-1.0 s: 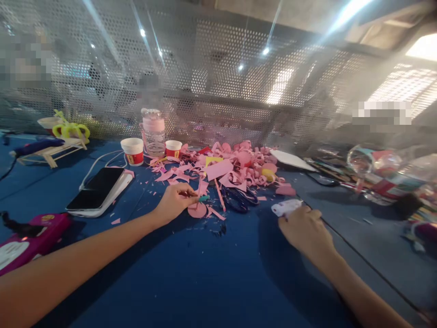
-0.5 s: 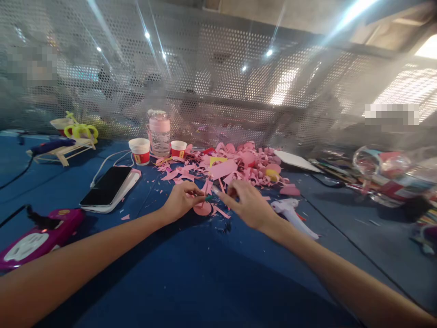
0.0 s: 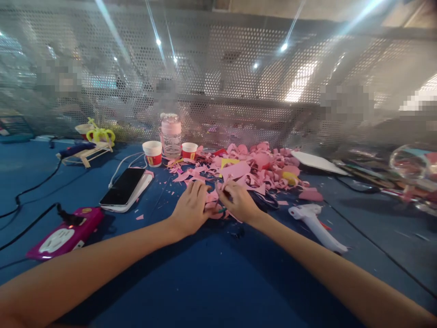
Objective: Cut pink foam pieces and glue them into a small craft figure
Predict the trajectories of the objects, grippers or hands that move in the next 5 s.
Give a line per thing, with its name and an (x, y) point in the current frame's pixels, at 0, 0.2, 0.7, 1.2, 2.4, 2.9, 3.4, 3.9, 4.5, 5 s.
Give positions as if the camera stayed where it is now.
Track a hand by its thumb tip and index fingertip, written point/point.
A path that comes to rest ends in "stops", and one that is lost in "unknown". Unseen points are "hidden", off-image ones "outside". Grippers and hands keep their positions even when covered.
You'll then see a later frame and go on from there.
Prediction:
left hand: (219, 208)/(213, 194) (217, 237)/(212, 207) (217, 252)/(224, 218) stops
right hand: (216, 190)/(223, 201) (218, 193)/(221, 203) (218, 195)/(218, 201) (216, 198)/(219, 206) (218, 198)/(220, 206) (218, 198)/(218, 205) (217, 199)/(218, 206) (218, 199)/(219, 206) stops

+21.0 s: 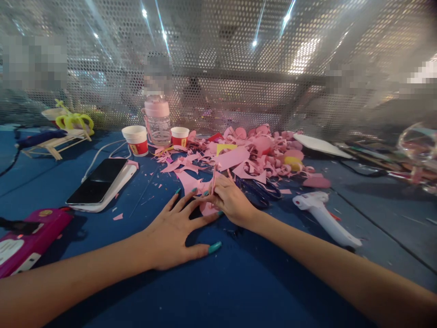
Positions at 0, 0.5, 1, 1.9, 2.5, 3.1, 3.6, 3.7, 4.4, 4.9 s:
thin pink foam strip: (214, 180) (210, 179) (210, 180) (228, 181) (220, 179) (227, 183) (223, 184) (222, 184) (213, 182) (215, 182)

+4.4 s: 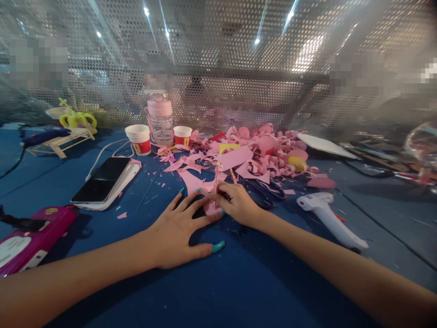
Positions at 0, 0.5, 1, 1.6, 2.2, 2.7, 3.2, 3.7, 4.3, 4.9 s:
round pink foam piece: (213, 207) (212, 208) (213, 209) (214, 207) (218, 209) (193, 159) hidden hidden hidden hidden
right hand: (207, 192)/(217, 202) (207, 194)/(211, 203) (207, 195)/(221, 202) (213, 191)/(218, 191) (223, 192)/(222, 181) (249, 164)/(243, 171) (248, 164)/(241, 172) (242, 165)/(238, 173) (239, 166)/(238, 174) (237, 167)/(237, 173)

